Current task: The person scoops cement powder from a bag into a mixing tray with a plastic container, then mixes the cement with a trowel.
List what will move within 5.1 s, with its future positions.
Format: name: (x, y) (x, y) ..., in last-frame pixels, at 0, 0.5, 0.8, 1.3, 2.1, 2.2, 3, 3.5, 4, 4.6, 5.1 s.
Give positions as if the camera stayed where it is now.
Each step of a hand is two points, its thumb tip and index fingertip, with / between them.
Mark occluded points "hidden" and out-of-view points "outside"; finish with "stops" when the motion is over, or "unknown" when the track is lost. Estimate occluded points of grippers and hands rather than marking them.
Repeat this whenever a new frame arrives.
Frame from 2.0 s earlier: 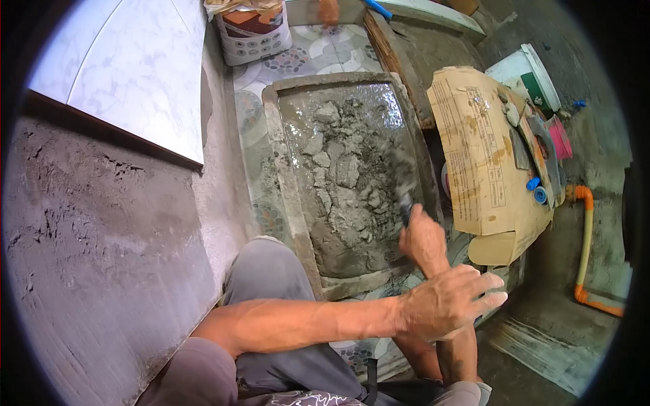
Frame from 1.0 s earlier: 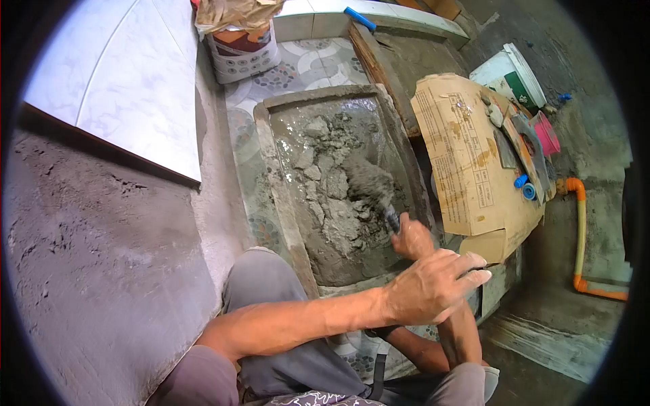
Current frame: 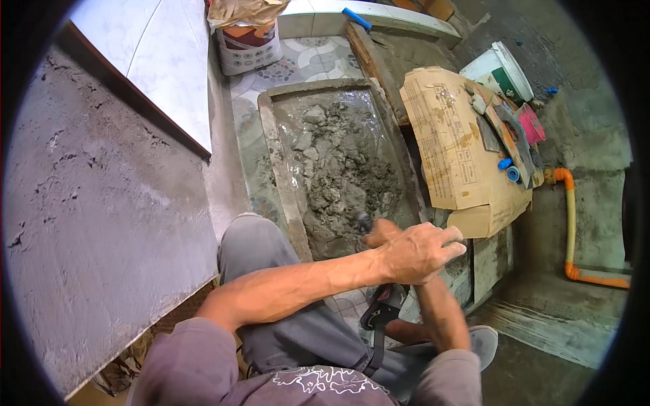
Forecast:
cement trowel with dark handle: (362, 219) (408, 201) (406, 242) (365, 222) (374, 200) (367, 201) (355, 197) (356, 199) (348, 184) (382, 130) (376, 155)
left hand: (443, 260)/(460, 249) (418, 147)/(433, 133) (417, 146)/(433, 132) (397, 126)/(413, 111) (377, 115)/(391, 99) (376, 114)/(390, 99) (442, 277)/(460, 261) (440, 274)/(456, 258) (440, 258)/(457, 240) (444, 259)/(461, 232) (439, 239)/(457, 214)
right hand: (369, 235)/(375, 236) (419, 220)/(419, 214) (403, 262)/(413, 255) (351, 240)/(357, 245) (369, 217)/(381, 224) (365, 214)/(376, 221) (354, 205)/(363, 222) (357, 208)/(368, 226) (351, 192)/(368, 206) (380, 142)/(395, 142) (383, 175)/(390, 167)

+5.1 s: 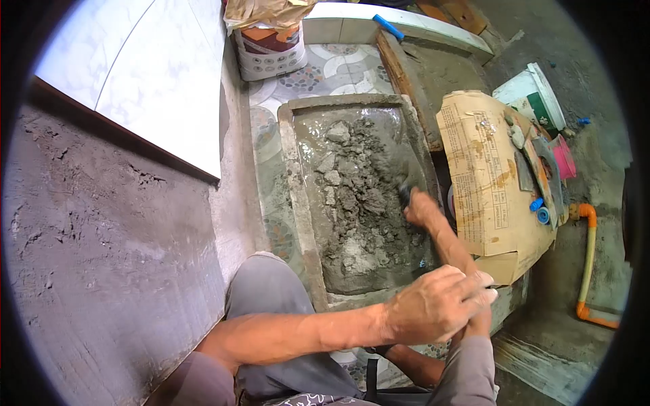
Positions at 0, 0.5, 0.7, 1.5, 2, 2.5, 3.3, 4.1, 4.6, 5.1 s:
cement trowel with dark handle: (404, 185) (406, 243) (399, 257) (407, 288) (400, 280) (391, 285) (391, 287) (412, 259) (407, 156) (397, 162)
left hand: (467, 314)/(491, 291) (459, 351)/(483, 334) (452, 371)/(475, 358) (449, 399)/(466, 386) (449, 400)/(465, 386) (448, 394)/(456, 385) (454, 395)/(455, 387) (460, 395)/(464, 383) (410, 324)/(401, 296) (420, 330)/(414, 313)
right hand: (409, 208)/(417, 199) (396, 272)/(414, 262) (389, 295)/(402, 290) (390, 313)/(406, 308) (385, 311)/(401, 305) (377, 317)/(392, 311) (375, 319)/(390, 314) (400, 277)/(412, 272) (410, 170)/(417, 164) (405, 175)/(414, 168)

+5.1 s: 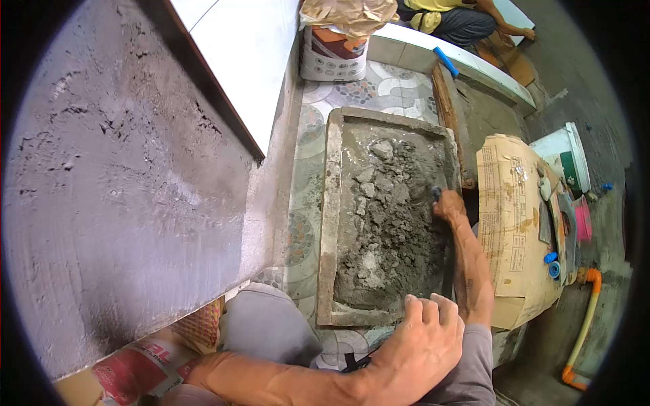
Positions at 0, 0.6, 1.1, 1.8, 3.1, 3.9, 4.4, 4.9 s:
cement trowel with dark handle: (431, 190) (422, 155) (425, 153) (417, 167) (387, 184) (384, 187) (406, 218) (402, 237)
left hand: (435, 342)/(433, 324) (422, 324)/(427, 302) (417, 322)/(410, 312) (421, 324)/(416, 319) (414, 316)/(408, 308) (411, 343)/(412, 306) (412, 335)/(409, 316) (407, 335)/(410, 321)
right hand: (435, 205)/(444, 200) (422, 171)/(439, 172) (434, 170)/(440, 163) (422, 176)/(430, 173) (393, 188)/(411, 200) (390, 193)/(400, 205) (409, 230)/(423, 232) (404, 251)/(416, 255)

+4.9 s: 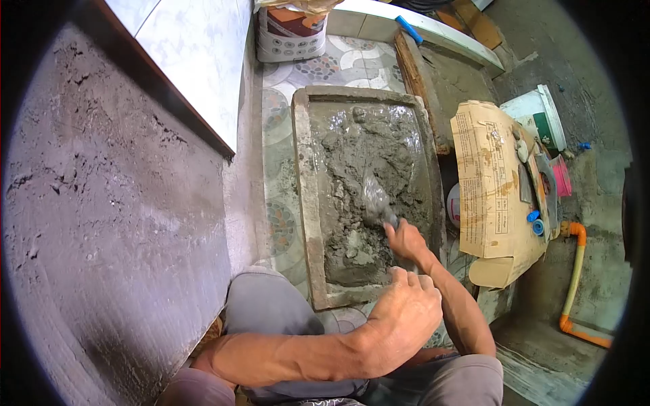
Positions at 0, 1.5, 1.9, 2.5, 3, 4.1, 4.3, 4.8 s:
cement trowel with dark handle: (385, 211) (364, 235) (361, 219) (370, 225) (420, 257) (394, 226) (407, 197) (381, 196)
left hand: (410, 313)/(411, 299) (415, 331)/(418, 316) (414, 325)/(417, 311) (439, 318)/(437, 301) (449, 362)/(451, 347) (431, 354)/(429, 343) (427, 349)/(424, 338) (426, 332)/(422, 323)
right hand: (389, 225)/(401, 227) (370, 244)/(377, 256) (365, 224)/(375, 247) (372, 237)/(387, 234) (433, 273)/(447, 258) (409, 235)/(424, 234) (416, 198)/(418, 218) (380, 200)/(378, 219)

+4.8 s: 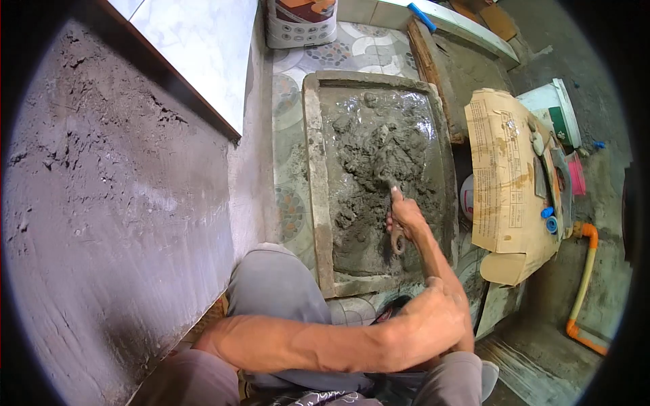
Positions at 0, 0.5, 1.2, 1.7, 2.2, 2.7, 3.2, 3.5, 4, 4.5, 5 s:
cement trowel with dark handle: (392, 183) (396, 212) (409, 197) (417, 169) (443, 155) (432, 123) (412, 163) (444, 147) (411, 138) (431, 141) (424, 108)
left hand: (433, 327)/(429, 318) (426, 321)/(425, 311) (416, 330)/(416, 321) (412, 325)/(412, 317) (412, 331)/(412, 321) (377, 316)/(380, 297) (352, 339)/(365, 316) (333, 287)/(338, 272) (316, 300)/(322, 289) (319, 297)/(326, 286) (304, 295)/(309, 285)
right hand: (391, 188)/(389, 207) (403, 212)/(401, 237) (420, 199)/(427, 231) (425, 172)/(434, 201) (448, 178)/(462, 177) (428, 143)/(430, 141) (427, 194)/(433, 183) (444, 175)/(452, 165) (423, 162)/(428, 149) (438, 171)/(447, 158) (435, 121)/(439, 113)

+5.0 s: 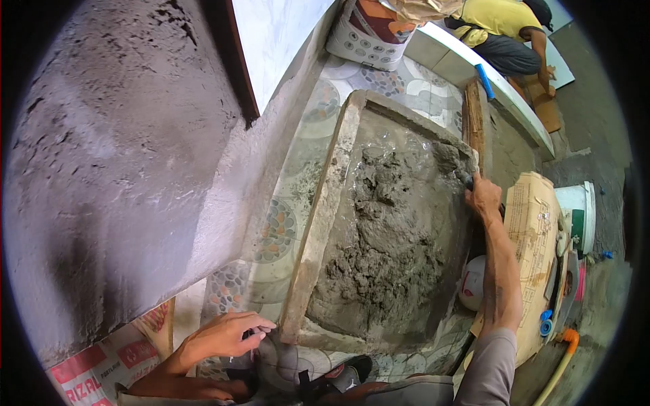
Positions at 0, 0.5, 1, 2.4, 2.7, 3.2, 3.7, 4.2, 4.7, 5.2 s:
cement trowel with dark handle: (462, 173) (423, 168) (431, 227) (418, 173) (418, 210) (465, 240) (450, 191) (464, 188) (457, 190) (449, 185)
left hand: (262, 336)/(271, 326) (282, 343)/(292, 333) (271, 336)/(283, 327) (270, 346)/(280, 336) (272, 346)/(283, 336) (285, 346)/(298, 336) (262, 338)/(274, 328) (274, 333)/(286, 323) (275, 337)/(287, 328) (279, 338)/(291, 329)
right hand: (469, 190)/(476, 182) (434, 181)/(440, 169) (462, 231)/(466, 226) (430, 184)/(433, 170) (449, 218)/(452, 205) (502, 265)/(504, 255) (455, 209)/(460, 206) (461, 208)/(463, 211) (452, 207)/(464, 208) (453, 200)/(461, 191)

